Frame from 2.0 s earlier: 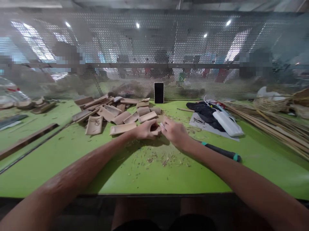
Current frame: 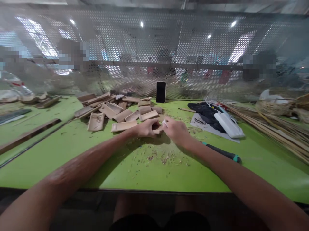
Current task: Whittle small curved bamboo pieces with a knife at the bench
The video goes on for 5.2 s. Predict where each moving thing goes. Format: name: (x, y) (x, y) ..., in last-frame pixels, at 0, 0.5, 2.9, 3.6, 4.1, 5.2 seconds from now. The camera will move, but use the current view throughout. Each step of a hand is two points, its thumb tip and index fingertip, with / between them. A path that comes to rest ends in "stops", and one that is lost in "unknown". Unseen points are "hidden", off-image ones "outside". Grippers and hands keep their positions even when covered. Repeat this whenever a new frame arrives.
small curved bamboo piece: (157, 130) (158, 129) hidden (155, 124) (154, 125) (158, 125)
right hand: (164, 123)/(166, 128) (163, 123)/(165, 128) (161, 123)/(159, 127) (161, 123)/(159, 129) (161, 122)/(161, 129) (166, 121)/(165, 126)

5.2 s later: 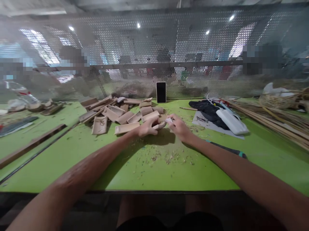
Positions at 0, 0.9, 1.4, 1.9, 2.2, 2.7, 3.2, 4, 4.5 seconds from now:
small curved bamboo piece: (160, 126) (165, 123) (166, 123) (167, 124) (167, 124) (166, 122) (167, 121) (165, 123) (165, 124)
small white sandpaper piece: (169, 121) (167, 114) (166, 116) hidden hidden hidden hidden hidden hidden
left hand: (157, 134)/(157, 126) (172, 127)/(170, 130) (173, 129)/(171, 128) (175, 129)/(170, 130) stops
right hand: (167, 122)/(167, 127) (167, 120)/(161, 112) (165, 120)/(160, 111) (167, 121)/(162, 112) (170, 121)/(162, 110) (168, 120)/(162, 111) (168, 119)/(161, 110) (169, 120)/(161, 110) (170, 118)/(162, 108)

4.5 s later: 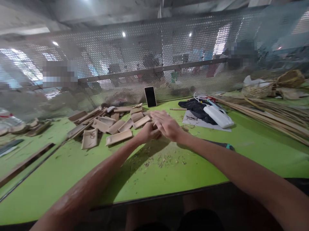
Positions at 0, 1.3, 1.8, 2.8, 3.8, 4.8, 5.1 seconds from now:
left hand: (165, 129)/(160, 133) (163, 128)/(159, 130) (163, 128)/(158, 131) (161, 129)/(160, 128) (160, 129)/(161, 125) (162, 131)/(160, 130) (161, 127)/(158, 129)
right hand: (158, 120)/(150, 111) (158, 122)/(152, 112) (157, 122)/(151, 111) (155, 125)/(147, 117) (155, 125)/(146, 117) (153, 124)/(145, 116) (158, 124)/(149, 115)

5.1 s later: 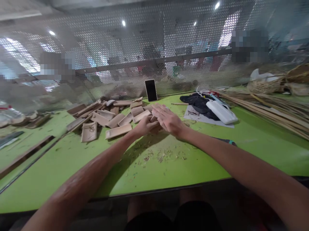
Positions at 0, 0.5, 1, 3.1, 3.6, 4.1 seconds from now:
small white sandpaper piece: hidden (168, 108) (160, 113) (159, 113) (163, 114) (162, 111)
left hand: (162, 122)/(159, 124) (161, 121)/(154, 116) (166, 126)/(163, 126) (166, 126)/(164, 124) (164, 124)/(165, 121) (166, 124)/(166, 120)
right hand: (159, 118)/(150, 110) (167, 108)/(161, 106) (157, 116)/(149, 107) (157, 111)/(150, 105) (159, 112)/(155, 111) (158, 109)/(152, 111)

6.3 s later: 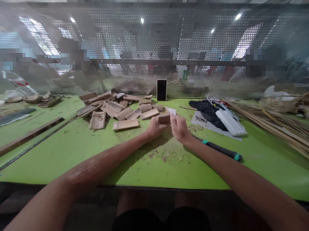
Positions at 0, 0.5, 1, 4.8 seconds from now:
right hand: (171, 113)/(166, 120) (170, 116)/(165, 114) (169, 115)/(165, 114) (165, 120)/(156, 116)

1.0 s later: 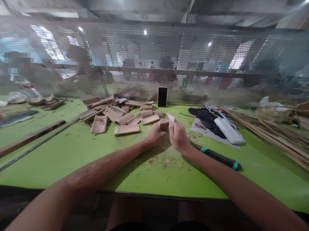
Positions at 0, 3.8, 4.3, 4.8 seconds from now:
small curved bamboo piece: (164, 126) hidden (157, 128) (151, 134)
right hand: (170, 120)/(165, 119) (165, 125)/(157, 121) (165, 127)/(155, 124) (161, 135)/(153, 132)

